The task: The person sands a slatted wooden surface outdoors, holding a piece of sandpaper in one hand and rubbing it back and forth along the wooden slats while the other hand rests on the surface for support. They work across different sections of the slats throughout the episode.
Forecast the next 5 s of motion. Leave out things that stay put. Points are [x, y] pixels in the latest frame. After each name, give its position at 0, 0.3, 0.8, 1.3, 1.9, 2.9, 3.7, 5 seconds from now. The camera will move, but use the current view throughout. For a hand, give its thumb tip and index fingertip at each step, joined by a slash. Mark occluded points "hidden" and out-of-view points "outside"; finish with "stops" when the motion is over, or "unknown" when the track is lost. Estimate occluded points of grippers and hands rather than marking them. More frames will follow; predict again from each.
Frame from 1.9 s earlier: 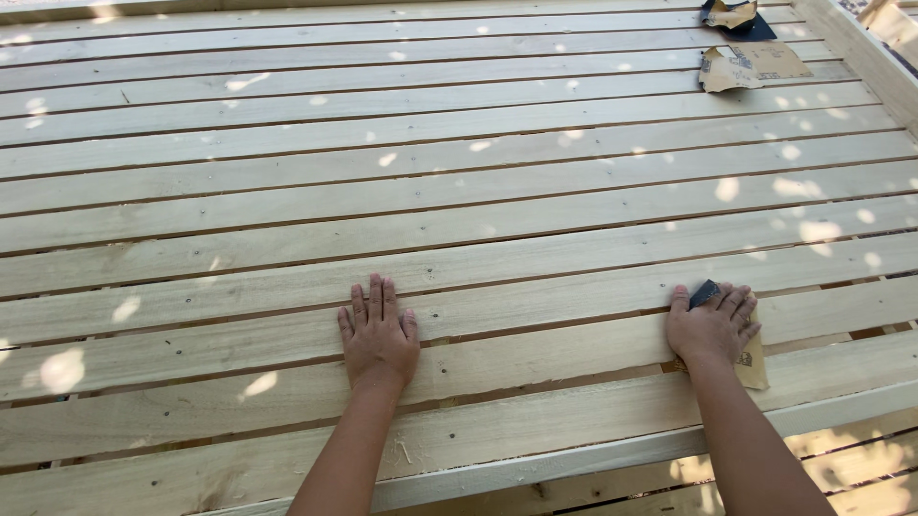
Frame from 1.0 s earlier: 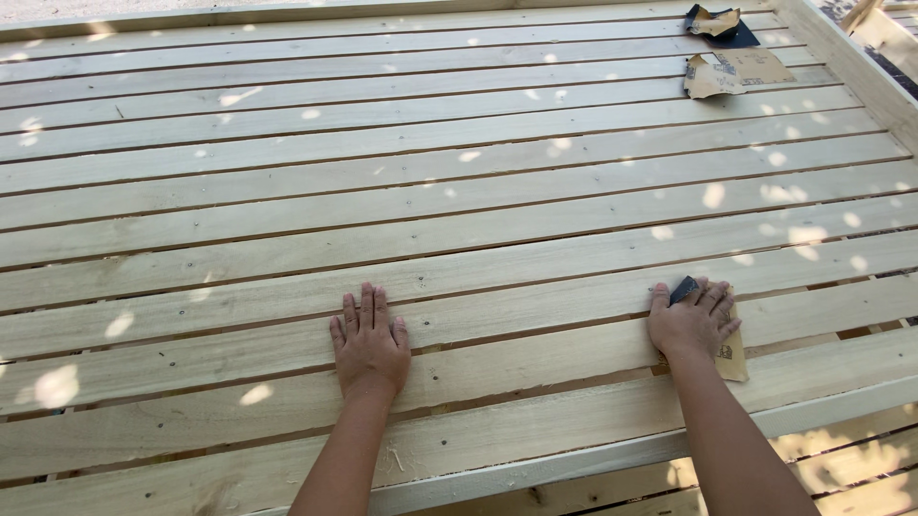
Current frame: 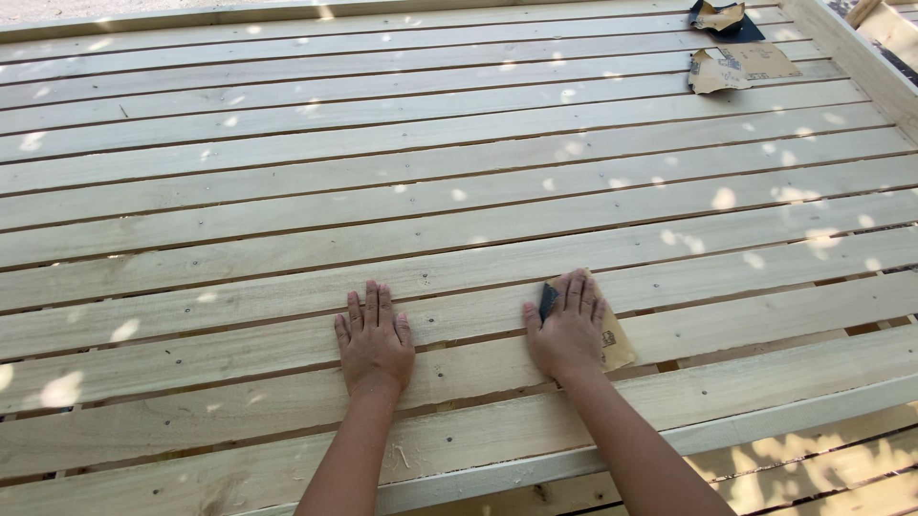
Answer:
tan-backed sandpaper sheet with a folded black corner: [588, 324] [486, 336] [620, 315] [611, 309] [503, 361] [468, 274] [482, 312] [511, 265]
left hand: [399, 316]/[379, 285] [394, 315]/[377, 283] [400, 317]/[379, 285] [396, 321]/[380, 288] [403, 319]/[381, 286] [405, 318]/[385, 284] [409, 322]/[387, 289] [418, 302]/[383, 276]
right hand: [527, 300]/[569, 267] [431, 341]/[453, 295] [565, 285]/[605, 258] [551, 287]/[587, 254] [441, 366]/[460, 314] [408, 277]/[435, 232] [427, 325]/[443, 273] [455, 267]/[475, 225]

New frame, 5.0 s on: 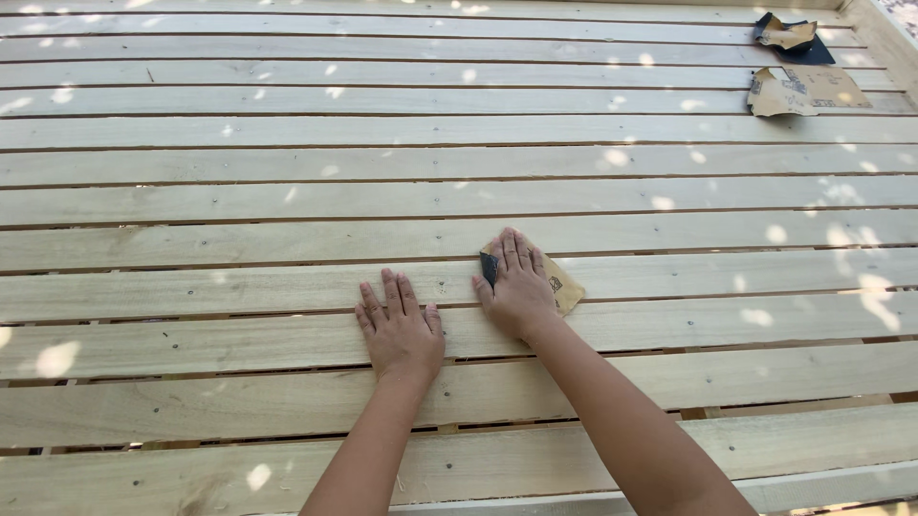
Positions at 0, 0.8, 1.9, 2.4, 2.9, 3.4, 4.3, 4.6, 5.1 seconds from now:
tan-backed sandpaper sheet with a folded black corner: [532, 277] [564, 304] [616, 272] [656, 365] [630, 263] [604, 243] [585, 224] [596, 288] [589, 251]
left hand: [431, 304]/[397, 272] [427, 297]/[394, 267] [413, 298]/[383, 266] [407, 298]/[376, 265] [408, 297]/[375, 266] [417, 293]/[391, 259] [422, 291]/[394, 258] [420, 284]/[392, 252] [422, 291]/[394, 257]
right hand: [473, 273]/[500, 230] [507, 305]/[529, 258] [559, 262]/[582, 224] [592, 354]/[613, 304] [572, 254]/[591, 217] [549, 237]/[568, 201] [527, 214]/[549, 179] [541, 285]/[557, 243] [531, 246]/[549, 207]

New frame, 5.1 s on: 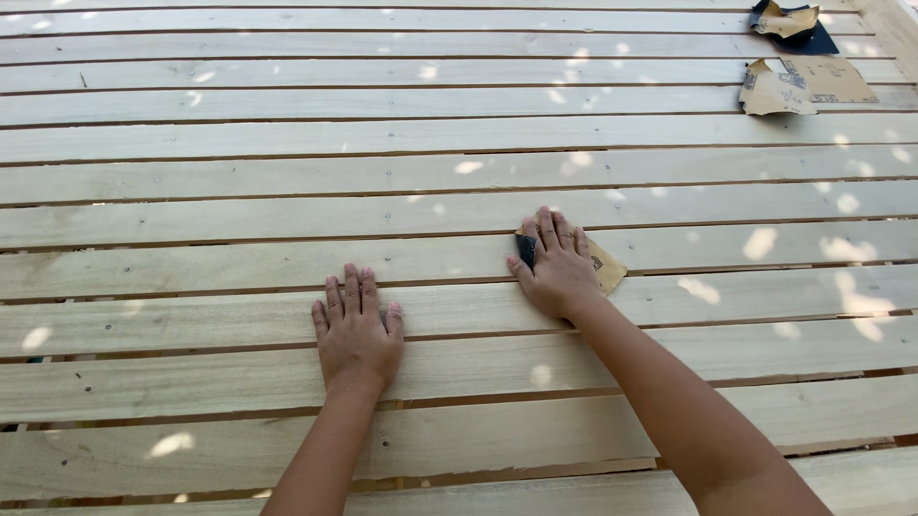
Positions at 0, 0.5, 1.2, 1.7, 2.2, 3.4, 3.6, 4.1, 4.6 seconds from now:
tan-backed sandpaper sheet with a folded black corner: [571, 259] [582, 366] [547, 248] [553, 308] [544, 291] [560, 391] [553, 295] [544, 323] [504, 238]
right hand: [508, 255]/[529, 212] [519, 377]/[532, 319] [488, 241]/[506, 201] [489, 310]/[508, 261] [485, 293]/[504, 247] [495, 402]/[507, 340] [492, 292]/[507, 247] [481, 331]/[498, 278] [441, 232]/[463, 190]

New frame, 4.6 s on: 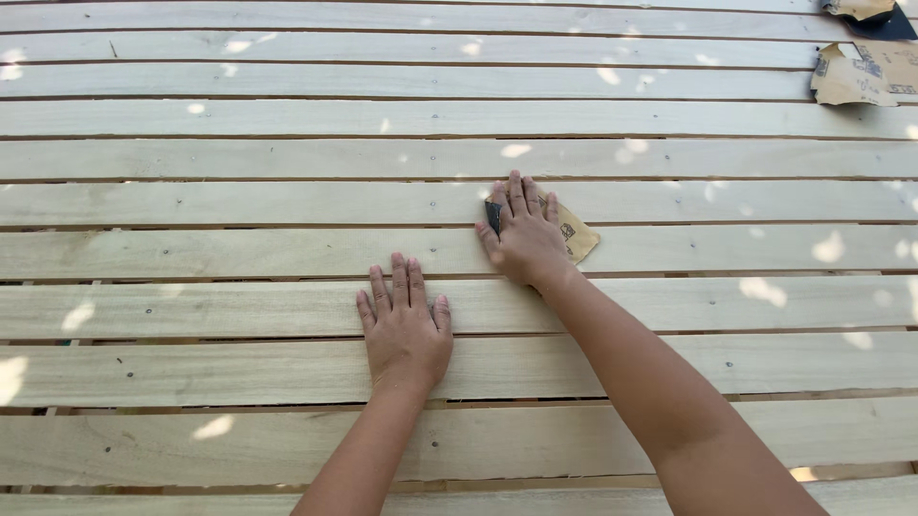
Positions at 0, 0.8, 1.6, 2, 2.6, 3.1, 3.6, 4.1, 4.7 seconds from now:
tan-backed sandpaper sheet with a folded black corner: [541, 228] [536, 278] [541, 354] [518, 197] [528, 333] [506, 280] [505, 271] [499, 327] [494, 206]
left hand: [440, 298]/[408, 258] [447, 298]/[416, 259] [448, 289]/[418, 249] [450, 292]/[419, 252] [399, 290]/[379, 248] stops
right hand: [476, 220]/[499, 176] [470, 279]/[493, 229] [472, 365]/[491, 304] [451, 183]/[480, 140] [461, 342]/[480, 284] [441, 280]/[463, 231] [437, 266]/[463, 218] [430, 337]/[452, 280] [424, 191]/[455, 148]

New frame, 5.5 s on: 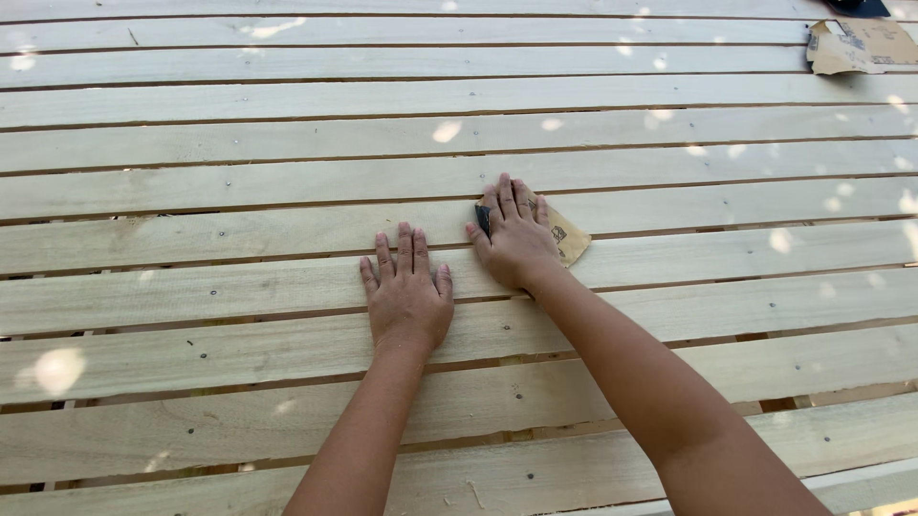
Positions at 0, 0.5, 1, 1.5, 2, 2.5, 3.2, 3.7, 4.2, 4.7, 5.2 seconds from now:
tan-backed sandpaper sheet with a folded black corner: [532, 231] [562, 369] [569, 365] [580, 371] [575, 371] [563, 368] [530, 210] [512, 186] [513, 209] [523, 238] [512, 213]
right hand: [466, 220]/[490, 177] [497, 384]/[509, 320] [504, 378]/[518, 316] [514, 385]/[523, 324] [506, 382]/[522, 320] [495, 375]/[515, 312] [468, 207]/[490, 163] [452, 180]/[471, 139] [467, 250]/[483, 201] [471, 250]/[484, 201] [453, 215]/[470, 169]

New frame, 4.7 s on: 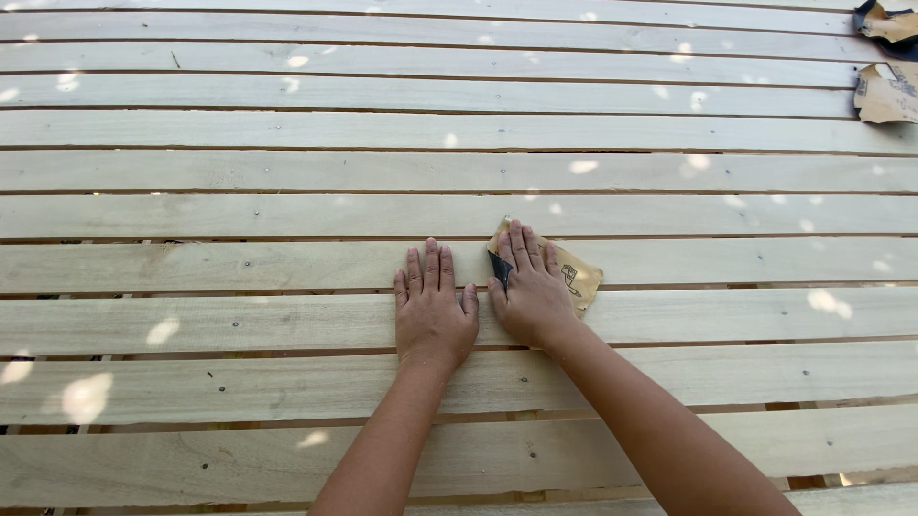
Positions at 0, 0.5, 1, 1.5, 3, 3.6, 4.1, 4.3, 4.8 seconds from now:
tan-backed sandpaper sheet with a folded black corner: [544, 268] [533, 243] [525, 229] [538, 217] [531, 297] [543, 317] [544, 319] [546, 294] [538, 315]
left hand: [470, 285]/[440, 245] [470, 286]/[443, 246] [470, 282]/[442, 242] [470, 286]/[443, 247] [456, 275]/[429, 240] [437, 266]/[422, 224] [451, 257]/[447, 221] [455, 266]/[453, 230] [456, 255]/[437, 212]
right hand: [489, 278]/[506, 228] [473, 242]/[493, 196] [467, 223]/[489, 179] [480, 206]/[498, 170] [470, 299]/[480, 250] [478, 313]/[496, 263] [478, 318]/[500, 267] [480, 288]/[506, 242] [473, 315]/[493, 266]

